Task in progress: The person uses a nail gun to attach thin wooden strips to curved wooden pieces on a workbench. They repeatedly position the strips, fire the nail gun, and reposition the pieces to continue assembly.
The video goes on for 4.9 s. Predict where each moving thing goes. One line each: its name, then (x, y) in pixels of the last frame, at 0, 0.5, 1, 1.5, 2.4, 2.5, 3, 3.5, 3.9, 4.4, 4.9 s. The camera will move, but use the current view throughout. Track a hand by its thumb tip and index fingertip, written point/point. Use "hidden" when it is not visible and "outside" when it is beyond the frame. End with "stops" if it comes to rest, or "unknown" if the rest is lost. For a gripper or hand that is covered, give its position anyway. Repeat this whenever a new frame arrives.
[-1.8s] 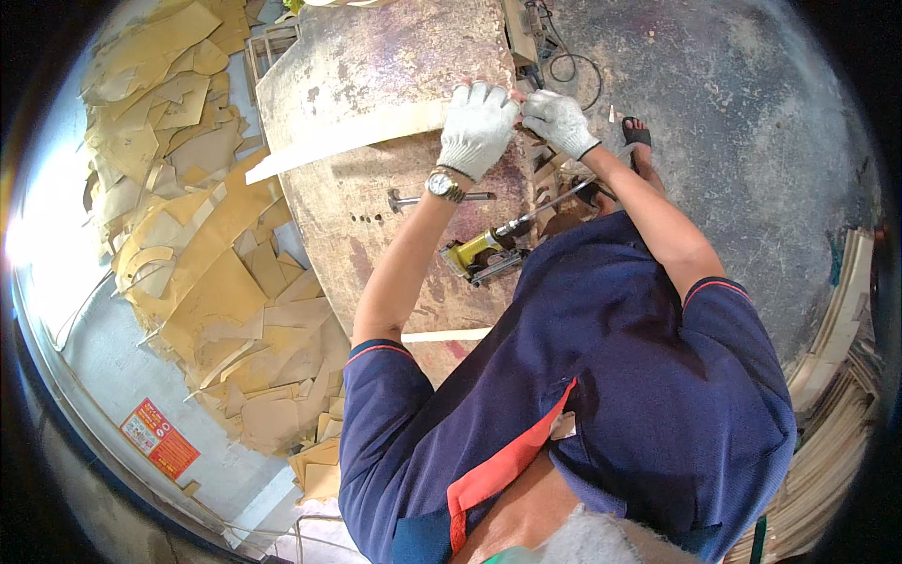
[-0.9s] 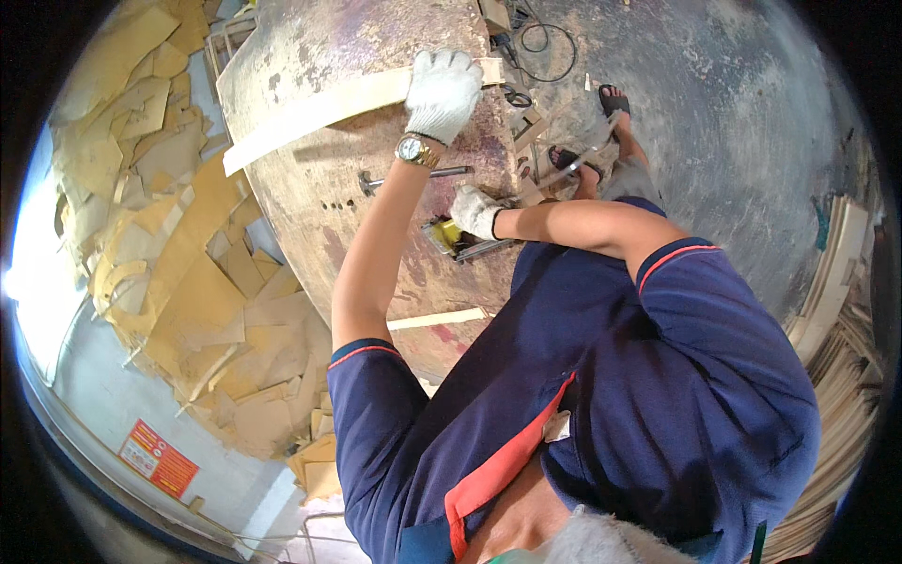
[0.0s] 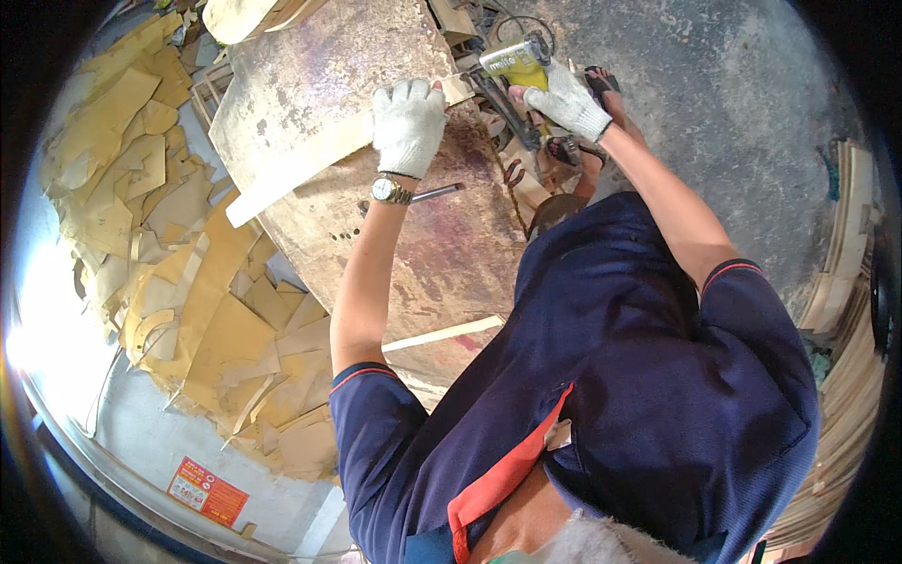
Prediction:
yellow pneumatic nail gun: (519, 78) (509, 85) (513, 99) (511, 94) (473, 95) (470, 98) (450, 105) (439, 121) (474, 142) (482, 138) (483, 134)
curved wooden panel assembly: (345, 152) (342, 153) (344, 152) (341, 153) (359, 139) (359, 140) (357, 143) (358, 152) (360, 157) (366, 153) (366, 149)
thin flexible wooden strip: (338, 142) (335, 143) (337, 143) (333, 144) (321, 145) (321, 146) (306, 154) (288, 164) (289, 158) (293, 154) (293, 152)
left hand: (438, 111)/(432, 98) (440, 109)/(433, 94) (439, 108)/(432, 93) (442, 107)/(428, 83) (362, 145)/(330, 126) (362, 146)/(331, 128) (365, 141)/(335, 125) (364, 132)/(333, 116) (357, 129)/(332, 107) (359, 128)/(340, 100) (363, 124)/(336, 94)
right hand: (512, 97)/(517, 84) (500, 99)/(507, 92) (507, 118)/(508, 111) (501, 107)/(505, 107) (477, 102)/(477, 96) (473, 107)/(477, 104) (460, 105)/(463, 104) (463, 96)/(466, 98) (507, 108)/(500, 96) (508, 97)/(509, 89) (510, 97)/(507, 89)

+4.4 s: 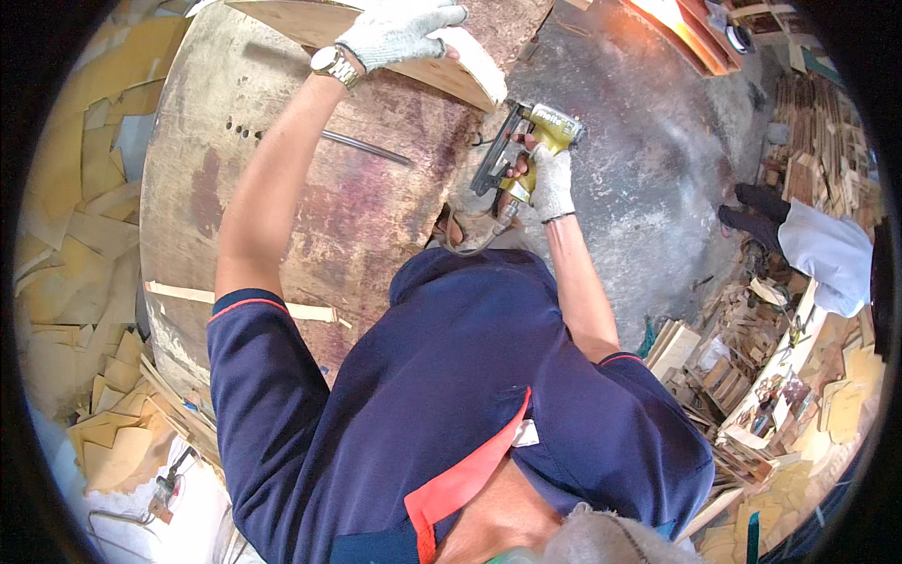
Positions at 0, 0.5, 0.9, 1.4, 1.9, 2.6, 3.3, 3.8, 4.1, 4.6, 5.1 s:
yellow pneumatic nail gun: (536, 142) (532, 142) (530, 128) (526, 130) (522, 128) (537, 110) (529, 99) (532, 107) (578, 90) (604, 73) (571, 79)
curved wooden panel assembly: (409, 69) (409, 68) (410, 68) (410, 67) (408, 69) (410, 69) (407, 68) (401, 67) (396, 41) stops
thin flexible wooden strip: (369, 6) (368, 5) (368, 2) (372, 3) (373, 5) outside outside outside outside (342, 8) (312, 7)
left hand: (435, 50)/(452, 22) (435, 51)/(454, 17) (434, 54)/(452, 21) (436, 54)/(456, 20) (440, 51)/(455, 19) (436, 53)/(455, 21) (442, 52)/(453, 23) (459, 52)/(454, 24) outside (434, 59)/(394, 50) (367, 39)/(353, 43)
right hand: (528, 137)/(528, 133) (525, 138)/(523, 133) (518, 121)/(517, 118) (516, 127)/(512, 125) (508, 125)/(509, 124) (523, 106)/(519, 109) (515, 97)/(514, 97) (511, 108)/(511, 108) (561, 87)/(557, 83) (595, 83)/(590, 79) (569, 104)/(556, 73)

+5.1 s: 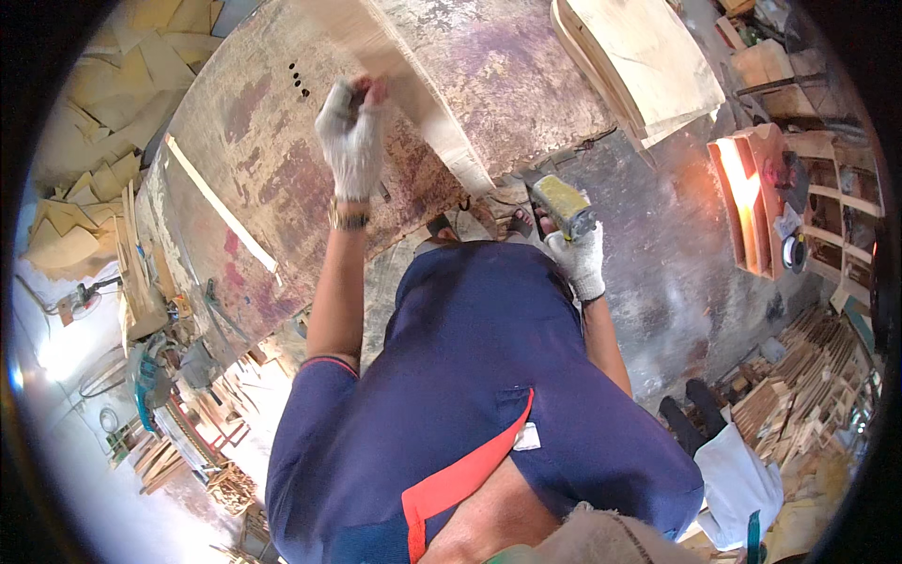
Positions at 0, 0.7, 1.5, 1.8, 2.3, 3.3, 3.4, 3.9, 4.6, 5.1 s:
yellow pneumatic nail gun: (561, 209) (514, 173) (502, 189) (502, 188) (498, 175) (514, 163) (519, 164) (512, 157) (575, 181) (578, 189)
curved wooden panel assembly: (416, 99) (424, 121) (429, 121) (430, 122) (427, 123) (428, 132) (425, 133) (419, 129) (403, 104) (403, 104)
thin flexible wooden strip: (355, 39) (415, 60) (439, 63) (441, 62) (437, 53) (440, 62) (436, 65) (422, 51) (367, 58) (260, 185)
left hand: (380, 94)/(374, 87) (415, 51)/(412, 58) (433, 48)/(413, 53) (437, 49)/(416, 54) (436, 49)/(417, 45) (435, 51)/(411, 52) (435, 54)/(409, 58) (428, 50)/(411, 45) (432, 106)/(427, 130) (429, 191)/(439, 185)
right hand: (543, 229)/(552, 196) (519, 195)/(505, 142) (516, 205)/(488, 159) (519, 200)/(484, 159) (516, 181)/(484, 143) (518, 185)/(499, 134) (523, 184)/(506, 133) (519, 176)/(499, 128) (552, 201)/(572, 184) (566, 209)/(574, 193)

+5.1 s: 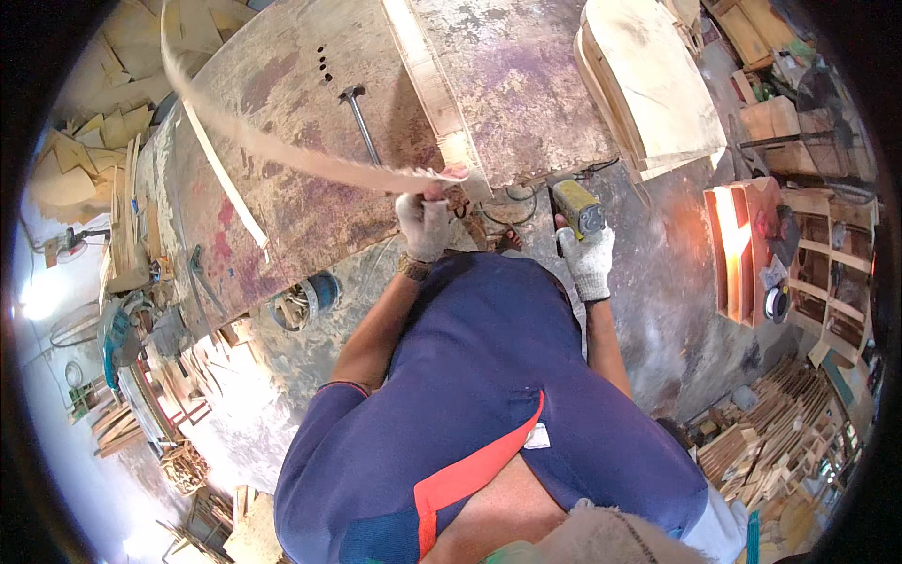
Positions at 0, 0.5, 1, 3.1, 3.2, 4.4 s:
yellow pneumatic nail gun: (575, 209) (551, 195) (511, 168) (518, 179) (523, 179) (524, 110)
curved wooden panel assembly: (431, 85) (431, 85) (429, 111) (456, 125) (455, 124) (439, 72)
thin flexible wooden strip: (275, 148) (285, 49) (421, 30) (414, 36) (408, 36) (221, 174)
left hand: (435, 185)/(445, 182) (365, 27)/(383, 27) (451, 20)/(455, 12) (462, 25)/(461, 10) (461, 23)/(460, 8) (405, 114)/(361, 112)
right hand: (561, 226)/(570, 212) (532, 213)/(548, 178) (495, 196)/(512, 158) (504, 210)/(527, 186) (508, 210)/(532, 187) (526, 163)/(536, 141)

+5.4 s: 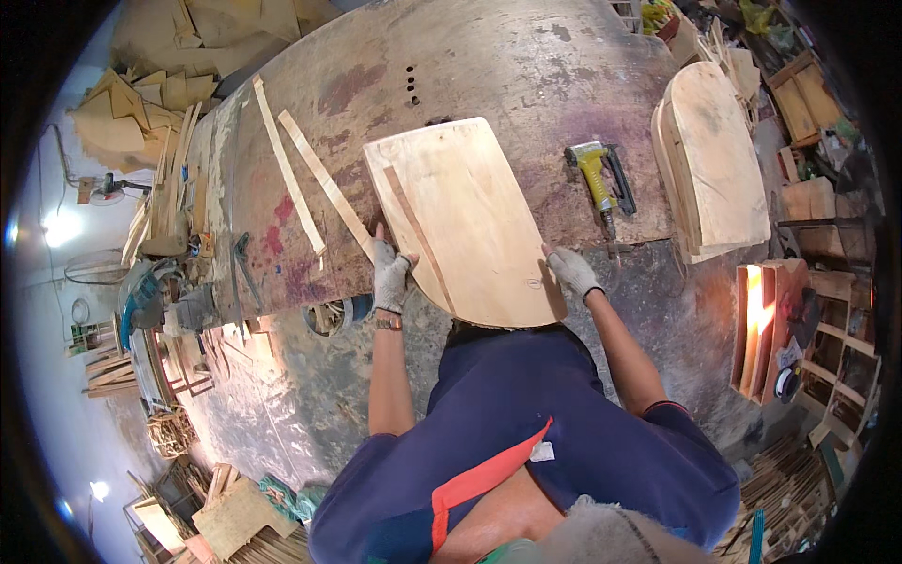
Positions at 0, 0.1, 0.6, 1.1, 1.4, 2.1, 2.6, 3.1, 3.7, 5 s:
curved wooden panel assembly: (462, 226) (461, 230) (449, 205) (534, 196) (517, 214) (570, 210) (551, 217) (551, 217) (551, 217) (523, 199)
thin flexible wooden strip: (327, 186) (327, 186) (327, 186) (327, 186) (327, 186) (327, 186) (327, 186) (326, 234) (434, 347) (638, 172)
left hand: (410, 250)/(382, 224) (404, 254)/(391, 240) (395, 213)/(389, 215) (421, 175)/(401, 113) (484, 199)/(521, 176) (508, 163)/(548, 132) (367, 237)/(364, 244) (392, 248)/(378, 254) (405, 236)/(419, 236) (595, 319)/(584, 315)
right hand: (544, 249)/(554, 258) (535, 250)/(544, 268) (543, 248)/(548, 257) (678, 251)/(636, 206) (595, 265)/(568, 254) (597, 281)/(570, 273) (598, 294)/(577, 292) (499, 301)/(496, 299) (509, 316)/(512, 322) (563, 242)/(555, 241)

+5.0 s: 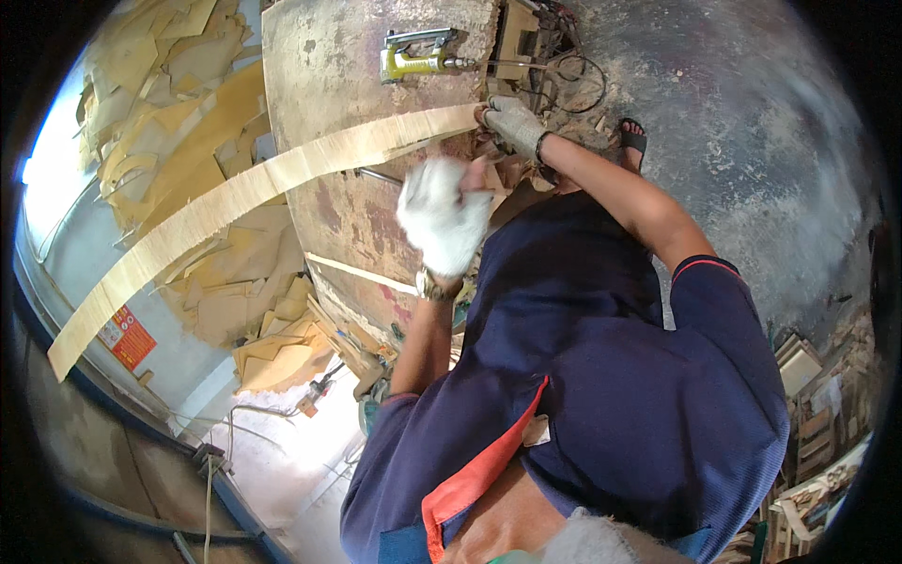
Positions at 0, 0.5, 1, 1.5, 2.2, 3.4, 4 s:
yellow pneumatic nail gun: (417, 59) (417, 59) (417, 59) (417, 59) (414, 57) (513, 124) (514, 125)
curved wooden panel assembly: (402, 148) (374, 148) (372, 150) (375, 157) (363, 141) (359, 155) (362, 153)
thin flexible wooden strip: (240, 195) (244, 227) (218, 250) (211, 247) (224, 265) (212, 195) (224, 161)
left hand: (470, 161)/(458, 172) (432, 134)/(431, 128) (434, 137)/(435, 128) (447, 133)/(448, 124) (444, 146)/(443, 140) (438, 128)/(434, 125) (436, 125)/(434, 121)
right hand: (476, 112)/(478, 117) (471, 110)/(473, 113) (481, 126)/(477, 103) (479, 126)/(469, 104) (431, 74)/(417, 61) (504, 122)/(509, 110) (508, 125)/(513, 121)

